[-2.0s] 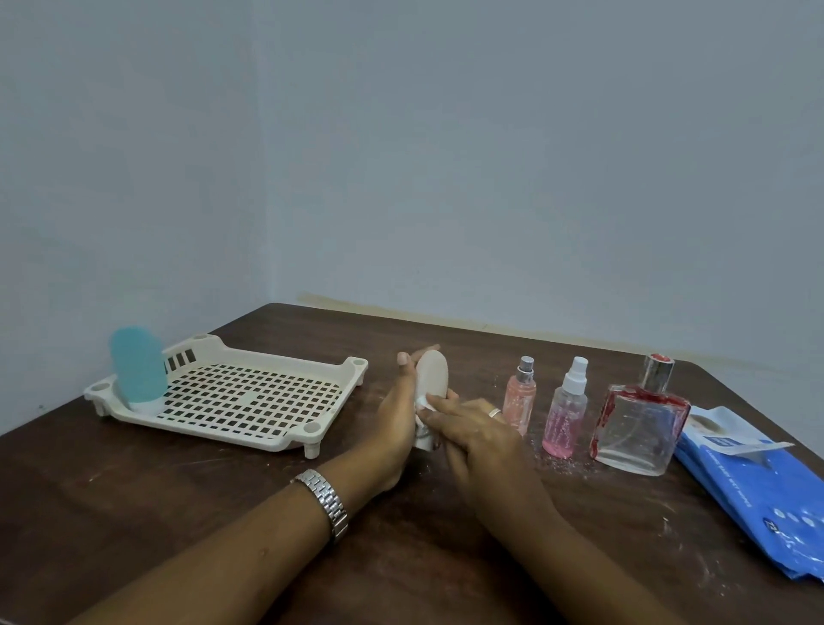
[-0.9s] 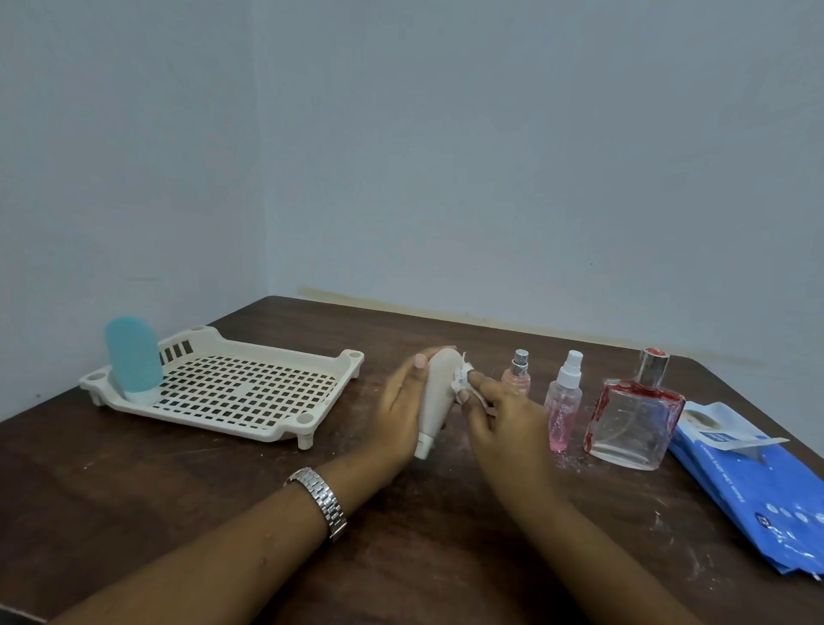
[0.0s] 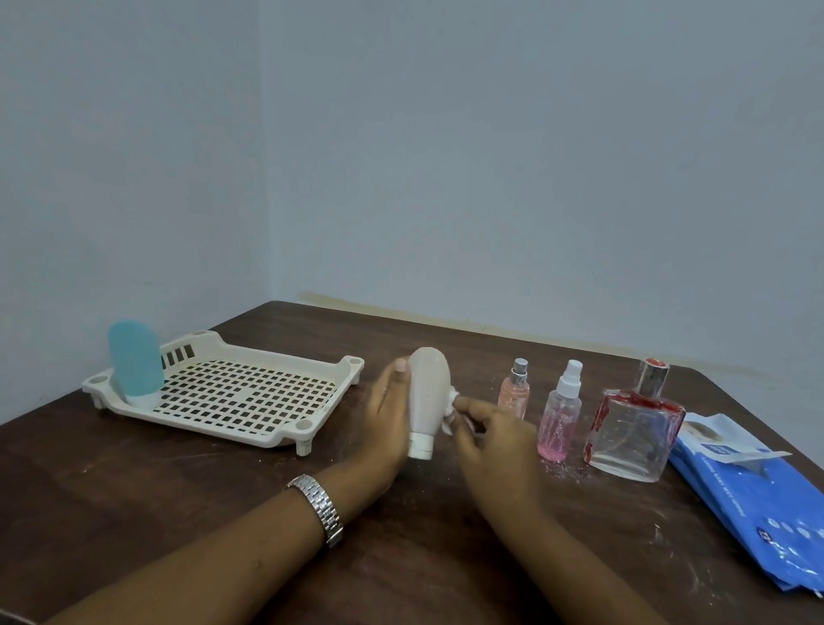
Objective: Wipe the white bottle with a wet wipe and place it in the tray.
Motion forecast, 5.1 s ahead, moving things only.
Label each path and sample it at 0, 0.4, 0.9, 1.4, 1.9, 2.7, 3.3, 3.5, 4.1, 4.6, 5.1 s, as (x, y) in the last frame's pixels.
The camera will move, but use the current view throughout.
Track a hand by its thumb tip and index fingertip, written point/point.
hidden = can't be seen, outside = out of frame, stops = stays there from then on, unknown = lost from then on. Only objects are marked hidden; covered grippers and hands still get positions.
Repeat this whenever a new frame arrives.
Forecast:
white squeeze bottle: (427, 399) (414, 390) (438, 406) (455, 429) (432, 402) (416, 379) (416, 369) (425, 368) (407, 357) (244, 355) (181, 367)
white wet wipe: (451, 410) (422, 452) (460, 404) (470, 379) (434, 407) (417, 412) (459, 400) (465, 399) (451, 415) (419, 418) (372, 404)
left hand: (403, 353)/(424, 355) (387, 351)/(410, 354) (421, 362)/(445, 367) (453, 378)/(473, 389) (406, 344)/(448, 379) (422, 363)/(425, 355) (430, 364)/(429, 346) (444, 376)/(435, 343) (422, 356)/(406, 328) (253, 357)/(231, 326) (188, 364)/(189, 311)
right hand: (455, 412)/(447, 393) (426, 438)/(413, 434) (460, 397)/(460, 388) (489, 393)/(477, 371) (451, 416)/(437, 399) (431, 440)/(402, 424) (442, 405)/(458, 383) (453, 406)/(462, 384) (454, 413)/(458, 402) (423, 416)/(423, 402) (371, 404)/(376, 389)

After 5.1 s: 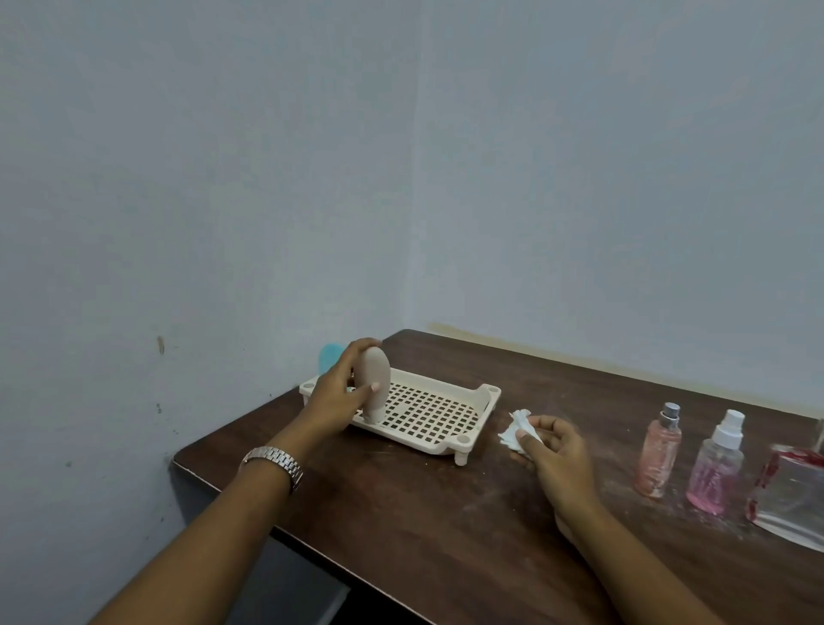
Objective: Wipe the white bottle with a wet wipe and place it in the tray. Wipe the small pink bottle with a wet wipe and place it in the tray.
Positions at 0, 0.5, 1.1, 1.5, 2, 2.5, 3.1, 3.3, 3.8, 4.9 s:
white wet wipe: (520, 430) (523, 431) (529, 429) (530, 428) (530, 428) (531, 429) (530, 430) (531, 431) (574, 453) (752, 417)
left hand: (377, 381)/(380, 341) (374, 382)/(388, 350) (355, 367)/(373, 349) (350, 366)/(369, 349) (349, 366)/(367, 345) (352, 362)/(371, 347) (354, 369)/(374, 348) (353, 373)/(379, 345) (438, 370)/(454, 344) (663, 438)/(665, 407)
right hand: (520, 430)/(523, 418) (525, 429)/(529, 418) (530, 427)/(533, 414) (534, 426)/(538, 414) (533, 427)/(537, 414) (532, 431)/(534, 415) (533, 430)/(535, 415) (532, 429)/(535, 415) (568, 453)/(569, 439) (753, 415)/(738, 395)

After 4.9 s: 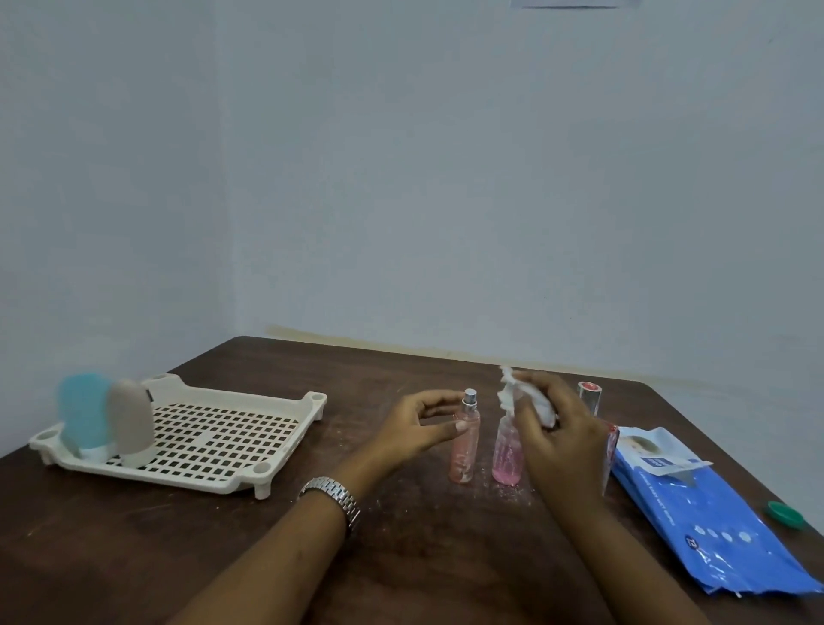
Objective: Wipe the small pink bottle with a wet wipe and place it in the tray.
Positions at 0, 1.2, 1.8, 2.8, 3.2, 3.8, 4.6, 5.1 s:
white wet wipe: (525, 396) (431, 415) (455, 431) (446, 425) (468, 421) (447, 418) (468, 425) (444, 428)
small pink bottle with silver top: (465, 439) (424, 468) (429, 477) (427, 477) (426, 472) (435, 472) (426, 463) (412, 463)
left hand: (467, 425)/(469, 393) (428, 440)/(442, 426) (443, 450)/(456, 432) (445, 454)/(455, 433) (436, 452)/(447, 429) (442, 449)/(446, 406) (430, 442)/(433, 417) (416, 416)/(423, 413)
right hand: (526, 393)/(514, 377) (441, 434)/(433, 419) (438, 435)/(439, 416) (441, 424)/(445, 419) (465, 405)/(465, 400) (436, 428)/(438, 417) (457, 422)/(454, 409) (448, 419)/(438, 420)

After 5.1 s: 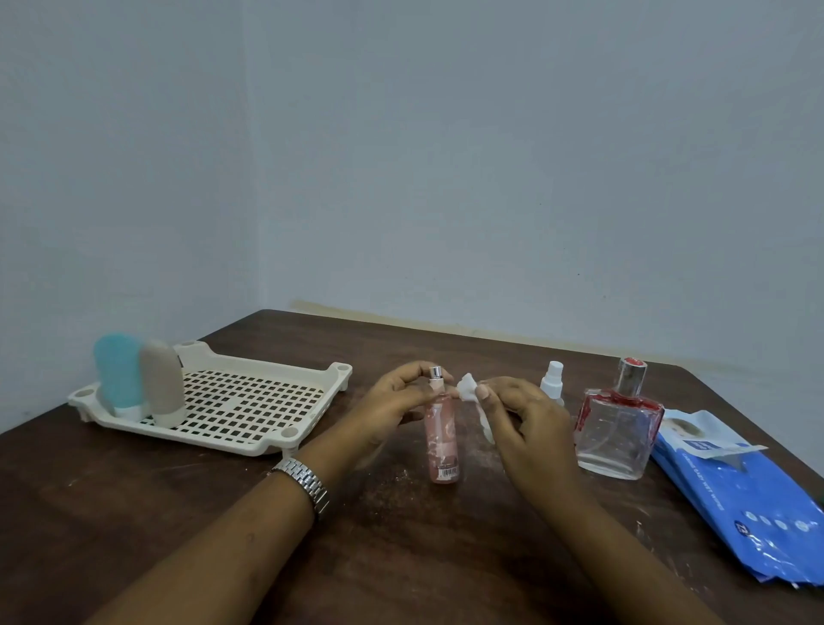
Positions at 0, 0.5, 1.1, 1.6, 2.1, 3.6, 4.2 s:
white wet wipe: (475, 397) (445, 398) (437, 406) (439, 423) (448, 422) (466, 418) (463, 415)
left hand: (444, 385)/(452, 383) (454, 375)/(432, 386) (448, 372)/(438, 389) (445, 372)/(424, 397) stops
right hand: (479, 388)/(469, 389) (447, 410)/(441, 394) (437, 424)/(428, 412) (424, 428)/(424, 416) (425, 422)/(439, 405) (451, 405)/(450, 402) (439, 411)/(444, 399)

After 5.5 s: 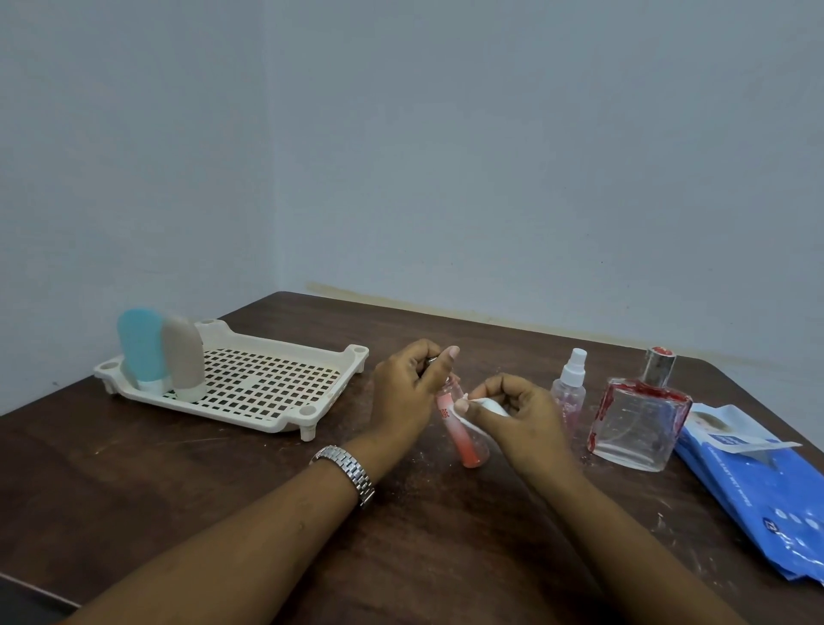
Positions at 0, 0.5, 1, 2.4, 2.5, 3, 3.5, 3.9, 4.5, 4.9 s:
white wet wipe: (482, 411) (478, 399) (482, 418) (488, 414) (487, 410) (482, 406) (475, 417) (442, 405) (492, 414) (491, 409)
right hand: (455, 403)/(469, 403) (450, 392)/(467, 391) (454, 419)/(472, 414) (465, 406)/(477, 405) (463, 401)/(476, 400) (457, 394)/(469, 395) (451, 413)/(448, 386) (449, 418)/(436, 412) (472, 409)/(453, 405) (466, 399)/(451, 382)

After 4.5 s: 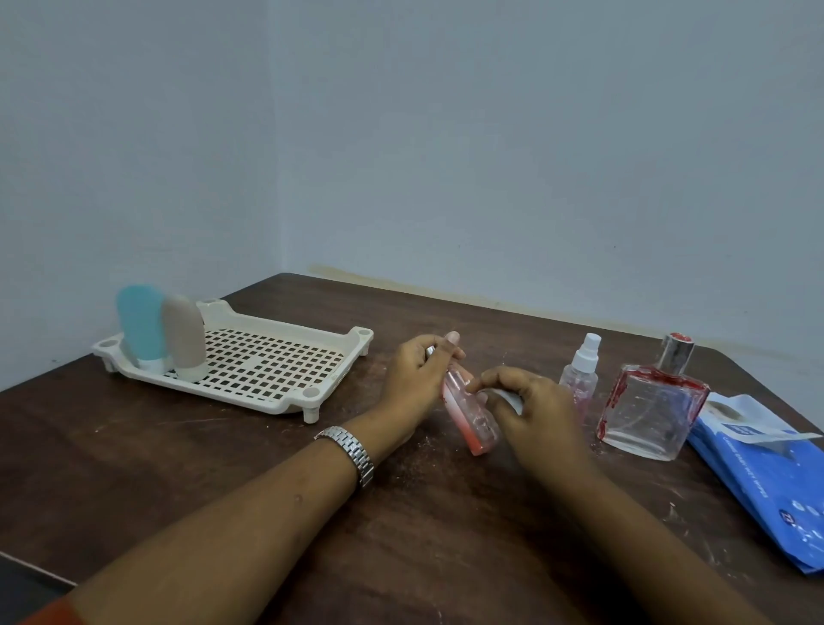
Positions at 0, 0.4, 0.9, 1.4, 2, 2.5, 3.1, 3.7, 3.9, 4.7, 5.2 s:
white wet wipe: (505, 398) (504, 393) (506, 399) (508, 410) (504, 417) (496, 411) hidden hidden hidden (447, 388) (441, 382)
small pink bottle with silver top: (465, 406) (471, 411) (464, 414) (455, 411) (448, 410) (450, 410) (450, 408) (447, 405) (446, 406) (451, 411) (451, 411)
left hand: (454, 332)/(464, 355) (462, 329)/(473, 354) (450, 328)/(467, 352) (437, 325)/(451, 355) (427, 331)/(438, 361) (426, 330)/(437, 362) (425, 327)/(437, 361) (426, 327)/(435, 362) (424, 327)/(435, 361) (437, 322)/(455, 354) (436, 319)/(455, 354)
right hand: (484, 393)/(465, 388) (478, 382)/(463, 364) (472, 388)/(461, 376) (472, 404)/(456, 391) (468, 414)/(449, 404) (473, 406)/(449, 397) (475, 424)/(448, 424) (468, 441)/(439, 433) (476, 432)/(445, 438) (460, 417)/(443, 399) (456, 426)/(439, 394)

